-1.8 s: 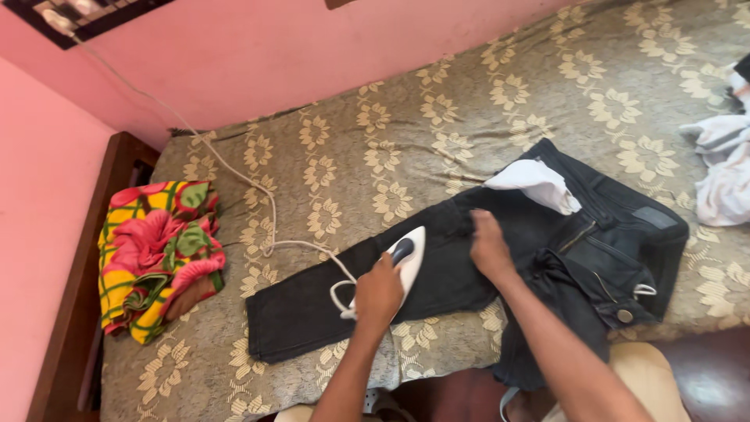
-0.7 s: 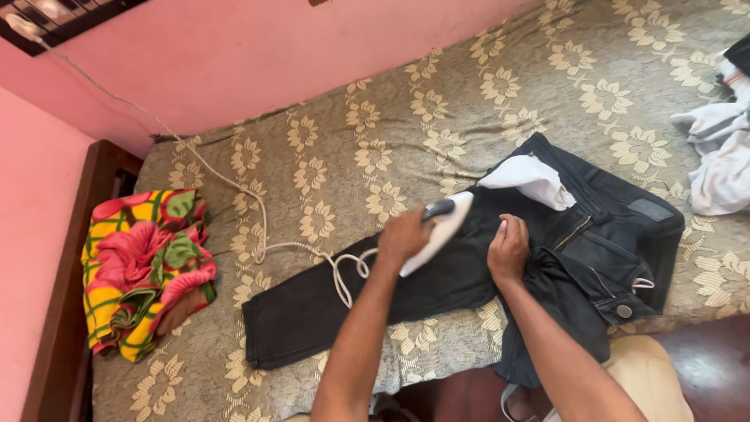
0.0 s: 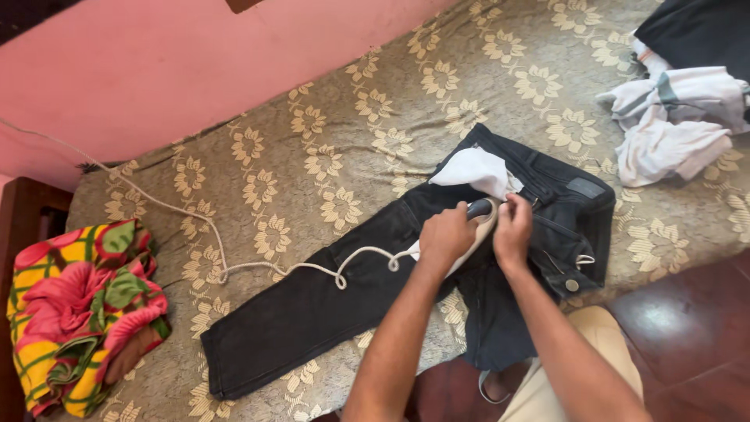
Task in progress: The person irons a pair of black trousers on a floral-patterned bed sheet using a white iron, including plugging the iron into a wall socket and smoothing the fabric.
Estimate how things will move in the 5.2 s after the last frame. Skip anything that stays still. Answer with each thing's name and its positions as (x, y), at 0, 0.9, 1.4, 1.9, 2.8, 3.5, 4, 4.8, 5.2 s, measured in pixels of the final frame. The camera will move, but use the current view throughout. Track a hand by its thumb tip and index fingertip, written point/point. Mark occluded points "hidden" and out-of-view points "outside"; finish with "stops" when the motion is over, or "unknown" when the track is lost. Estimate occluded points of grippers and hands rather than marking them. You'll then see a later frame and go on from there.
white electric iron: (466, 232) (315, 323) (273, 322) (228, 369) (264, 242) (254, 242) stops
black trousers: (439, 240) (439, 240) (439, 240) (439, 240) (439, 240) (439, 240) (439, 240) (447, 232) (393, 110)
left hand: (474, 219)/(463, 215) (321, 311)/(310, 302) (289, 301)/(277, 291) (240, 346)/(225, 338) (291, 259)/(283, 254) (245, 329)/(233, 313) (230, 307)/(214, 306) (215, 337)/(208, 332) (177, 307)/(163, 302)
right hand: (513, 205)/(513, 196) (461, 236)/(463, 226) (437, 240)/(447, 230) (435, 245)/(454, 226) (396, 314)/(395, 279) (412, 309)/(403, 298) (395, 294)/(402, 289) (446, 172)/(443, 164) outside

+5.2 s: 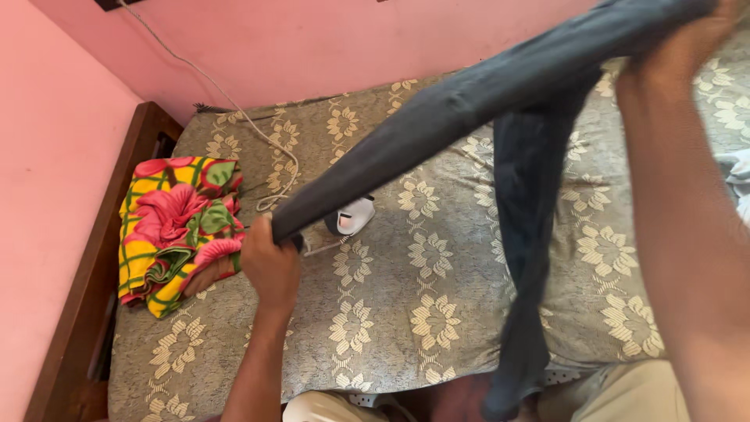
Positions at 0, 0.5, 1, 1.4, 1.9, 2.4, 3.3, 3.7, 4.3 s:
white electric iron: (353, 213) (353, 213) (353, 213) (353, 213) (353, 213) (353, 213) (353, 213) (353, 213) (336, 190)
black trousers: (521, 105) (536, 235) (534, 250) (528, 250) (524, 250) (544, 237) (534, 233) (505, 230) (505, 230)
left hand: (281, 235)/(272, 227) (318, 337)/(328, 322) (393, 314)/(381, 306) (504, 340)/(523, 309) (505, 332)/(523, 311) (499, 348)/(518, 333) (339, 285)/(321, 280) (302, 294)/(280, 286) (303, 312)/(281, 293)
right hand: outside (664, 264)/(648, 247) (547, 225)/(537, 217) (504, 211)/(505, 214) (499, 202)/(501, 202) (602, 82)/(601, 73) (487, 241)/(497, 214) (473, 233)/(491, 213) (320, 228)/(334, 213)

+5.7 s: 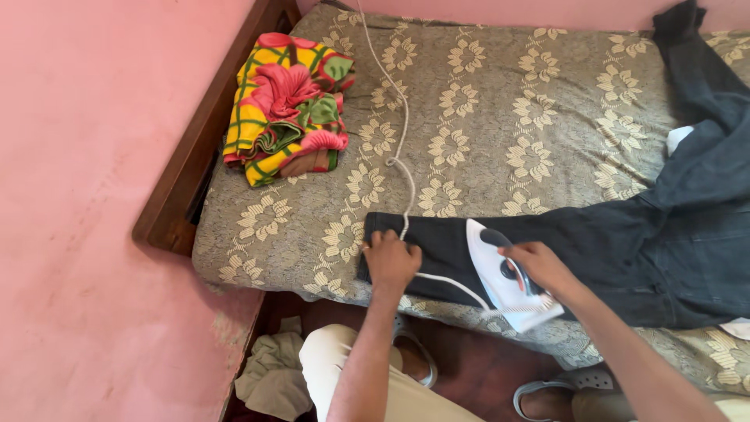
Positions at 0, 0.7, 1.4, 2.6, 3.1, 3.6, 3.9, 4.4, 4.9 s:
white electric iron: (507, 275) (439, 258) (406, 260) (406, 266) (453, 267) (492, 273) (505, 282) (511, 274) (536, 276)
left hand: (410, 249)/(401, 254) (374, 244)/(356, 226) (359, 251)/(360, 250) (367, 234)/(363, 226) (385, 236)/(385, 229) (430, 243)/(405, 220) (430, 243)/(407, 223) (518, 262)/(510, 239) (518, 270)/(536, 249)
right hand: (501, 250)/(509, 268) (429, 230)/(435, 243) (392, 234)/(402, 247) (398, 244)/(413, 254) (447, 242)/(464, 250) (489, 250)/(506, 261) (501, 255)/(513, 270) (556, 253)/(564, 245) (609, 252)/(623, 230)

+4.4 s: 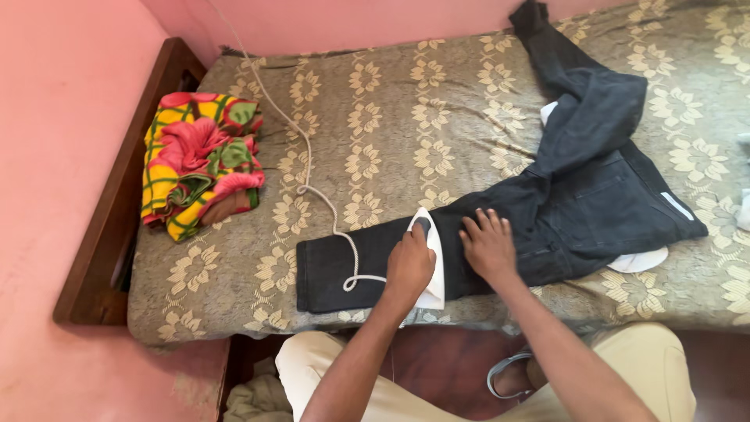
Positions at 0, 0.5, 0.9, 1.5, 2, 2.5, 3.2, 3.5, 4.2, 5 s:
white electric iron: (424, 260) (442, 256) (488, 221) (485, 233) (534, 213) (545, 202) (516, 237) (523, 234) (474, 232) (442, 252)
left hand: (430, 248)/(418, 228) (431, 254)/(440, 231) (483, 218)/(490, 201) (478, 230)/(482, 214) (528, 205)/(541, 192) (542, 193)/(550, 180) (510, 228)/(518, 211) (519, 224)/(525, 208) (468, 222)/(474, 203) (433, 250)/(436, 230)
right hand: (468, 229)/(475, 220) (514, 215)/(521, 192) (561, 210)/(597, 188) (646, 196)/(649, 199) (673, 194)/(675, 198) (582, 217)/(590, 195) (615, 218)/(608, 203) (619, 218)/(613, 208) (601, 221)/(611, 210) (589, 222)/(614, 210)

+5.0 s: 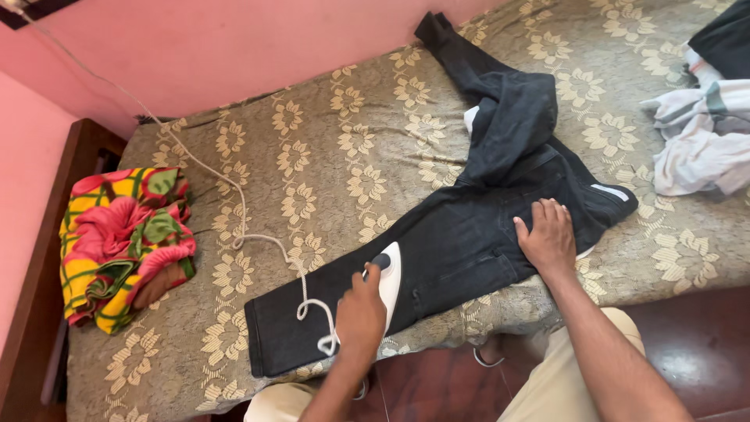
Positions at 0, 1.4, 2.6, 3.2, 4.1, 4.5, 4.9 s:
white electric iron: (381, 287) (508, 210) (564, 205) (567, 226) (532, 248) (600, 244) (493, 256)
left hand: (371, 288)/(370, 267) (492, 204)/(495, 189) (538, 200)/(545, 182) (541, 218)/(551, 198) (517, 233)/(526, 217) (575, 229)/(588, 216) (477, 240)/(487, 222)
right hand: (516, 220)/(536, 204) (577, 192)/(596, 179) (637, 187)/(652, 176) (625, 226)/(644, 218) (627, 233)/(627, 240) (638, 235)/(636, 241) (635, 230)/(634, 234)

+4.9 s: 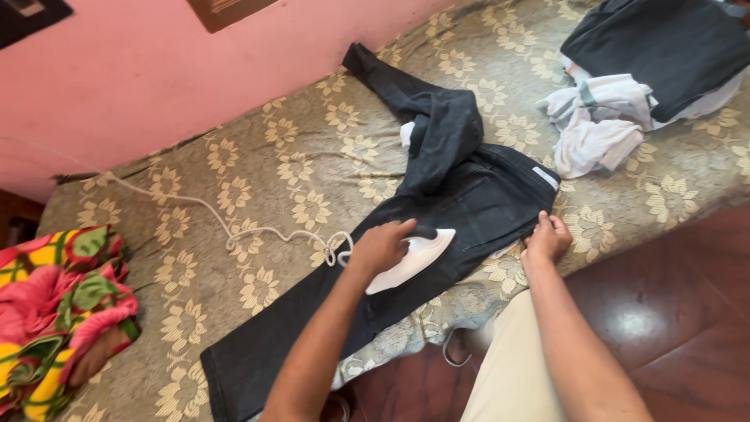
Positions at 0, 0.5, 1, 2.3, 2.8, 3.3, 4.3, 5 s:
white electric iron: (410, 257) (426, 242) (370, 271) (289, 178) stops
black trousers: (422, 220) (422, 220) (422, 220) (422, 220) (412, 231) (440, 278) (456, 302) (458, 304)
left hand: (406, 244)/(412, 226) (429, 231)/(431, 214) (375, 253)/(365, 249) (318, 216)/(288, 206) (361, 301)/(365, 278) (390, 339)/(388, 319) (432, 244)/(440, 235) (390, 212)/(409, 211)
right hand: (542, 210)/(543, 214) (538, 206)/(535, 221) (498, 216)/(523, 201) (502, 219)/(503, 211) (510, 214)/(508, 211) (521, 284)/(514, 271) (448, 276)/(460, 268) (484, 361)/(461, 355)

